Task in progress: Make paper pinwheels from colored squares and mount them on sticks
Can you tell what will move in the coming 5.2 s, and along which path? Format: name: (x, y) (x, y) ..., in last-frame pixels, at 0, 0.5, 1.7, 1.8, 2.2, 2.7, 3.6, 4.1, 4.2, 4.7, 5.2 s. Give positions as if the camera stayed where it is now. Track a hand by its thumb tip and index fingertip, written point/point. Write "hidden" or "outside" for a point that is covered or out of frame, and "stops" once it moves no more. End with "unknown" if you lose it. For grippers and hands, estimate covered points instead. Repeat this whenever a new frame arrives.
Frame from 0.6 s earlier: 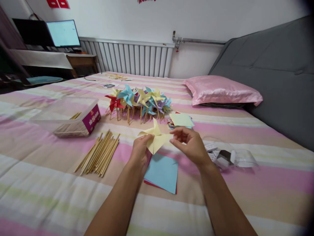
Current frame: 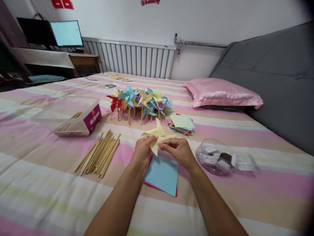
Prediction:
yellow paper pinwheel: (158, 137) (161, 135) (163, 136) (163, 134) (155, 130) (156, 130) (156, 129) (154, 131) (151, 130) (153, 132) (153, 133)
small metal pin: hidden hidden hidden hidden hidden hidden hidden (188, 150) (177, 140) (170, 145) (169, 148)
left hand: (159, 137)/(156, 139) (162, 138)/(161, 141) (166, 139)/(163, 143) (164, 138)/(161, 142) (158, 133)/(154, 134) (158, 133)/(155, 133) (158, 133)/(155, 132) (154, 134)/(153, 136) (152, 134)/(152, 135) (153, 135)/(152, 137) (154, 136)/(153, 138)
right hand: (160, 146)/(158, 145) (162, 139)/(164, 143) (163, 140)/(166, 144) (163, 139)/(166, 143) (172, 132)/(179, 125) (236, 172)/(232, 169) (245, 163)/(242, 162) (192, 151)/(188, 153) (180, 141)/(177, 142) (176, 144)/(171, 142) (170, 148)/(168, 145)

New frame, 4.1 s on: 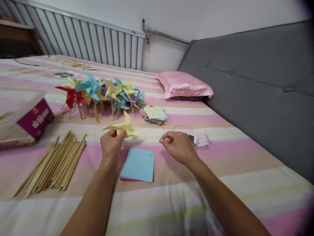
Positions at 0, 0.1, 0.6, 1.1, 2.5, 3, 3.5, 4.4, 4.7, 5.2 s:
yellow paper pinwheel: (125, 128) (123, 127) (124, 129) (125, 130) (132, 129) (132, 129) (133, 128) (135, 129) stops
small metal pin: (160, 141) (150, 133) (145, 139) (144, 142) hidden hidden hidden hidden hidden hidden
left hand: (126, 131)/(125, 133) (124, 131)/(123, 132) (125, 132)/(124, 134) (126, 132)/(125, 135) (135, 131)/(132, 137) (135, 131)/(133, 136) (135, 132)/(134, 135) (137, 132)/(134, 137) (138, 133)/(137, 135) (138, 135)/(136, 137)
right hand: (163, 141)/(160, 143) (153, 134)/(150, 135) (150, 137)/(145, 136) (145, 141)/(142, 139) (134, 133)/(134, 132) (134, 132)/(135, 132) (135, 132)/(138, 133) (134, 132)/(133, 132) (135, 132)/(134, 132) (136, 132)/(137, 131)

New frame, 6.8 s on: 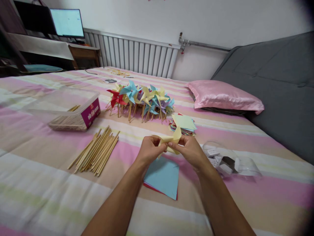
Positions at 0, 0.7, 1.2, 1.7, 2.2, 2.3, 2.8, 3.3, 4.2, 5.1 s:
yellow paper pinwheel: (170, 141) (170, 141) (170, 140) (170, 140) (173, 135) (173, 135) (175, 135) (173, 136) (173, 138) (172, 139)
left hand: (168, 146)/(166, 149) (168, 146)/(166, 148) (167, 146)/(167, 148) (169, 145)/(166, 147) (169, 139)/(165, 135) (168, 138)/(165, 135) (159, 142)/(162, 135) (148, 138)/(150, 132) (88, 150)/(87, 150) (87, 154)/(89, 155)
right hand: (168, 144)/(165, 140) (168, 144)/(165, 140) (167, 144)/(165, 140) (167, 143)/(166, 140) (172, 136)/(171, 134) (172, 136)/(171, 133) (173, 135)/(174, 132) (171, 136)/(173, 135) (172, 140)/(174, 138) (170, 142)/(174, 141)

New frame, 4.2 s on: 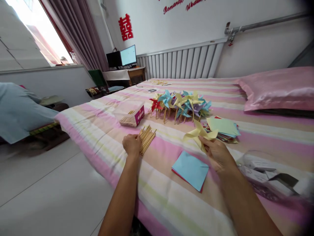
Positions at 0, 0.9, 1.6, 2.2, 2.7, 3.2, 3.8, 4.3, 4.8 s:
yellow paper pinwheel: (199, 134) (197, 135) (218, 138) (201, 144) (201, 143) (202, 145) (202, 148) (200, 140) (199, 138)
thin wooden stick: hidden hidden (193, 141) (188, 145) (187, 145) (190, 143) (186, 140) (183, 137) (182, 136)
left hand: (138, 135)/(138, 136) (138, 138)/(138, 139) (180, 148)/(179, 150) (180, 151)/(178, 150) (180, 150)/(178, 149) (180, 150)/(178, 149) (179, 151)/(178, 151) (175, 147)/(175, 147) (173, 146)/(174, 146)
right hand: (197, 136)/(200, 135) (195, 137)/(199, 137) (217, 136)/(214, 135) (203, 139)/(203, 141) (202, 140)/(202, 140) (202, 141)/(202, 141) (205, 142)/(206, 143) (203, 136)/(204, 136) (202, 138)/(197, 137)

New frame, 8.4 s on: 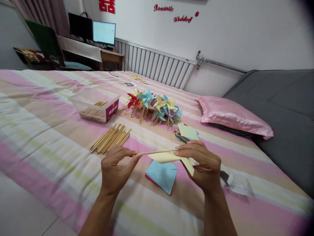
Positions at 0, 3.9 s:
yellow paper pinwheel: (173, 157) (158, 122)
thin wooden stick: (158, 151) (152, 141)
left hand: (140, 154)/(138, 155) (151, 155)/(149, 153)

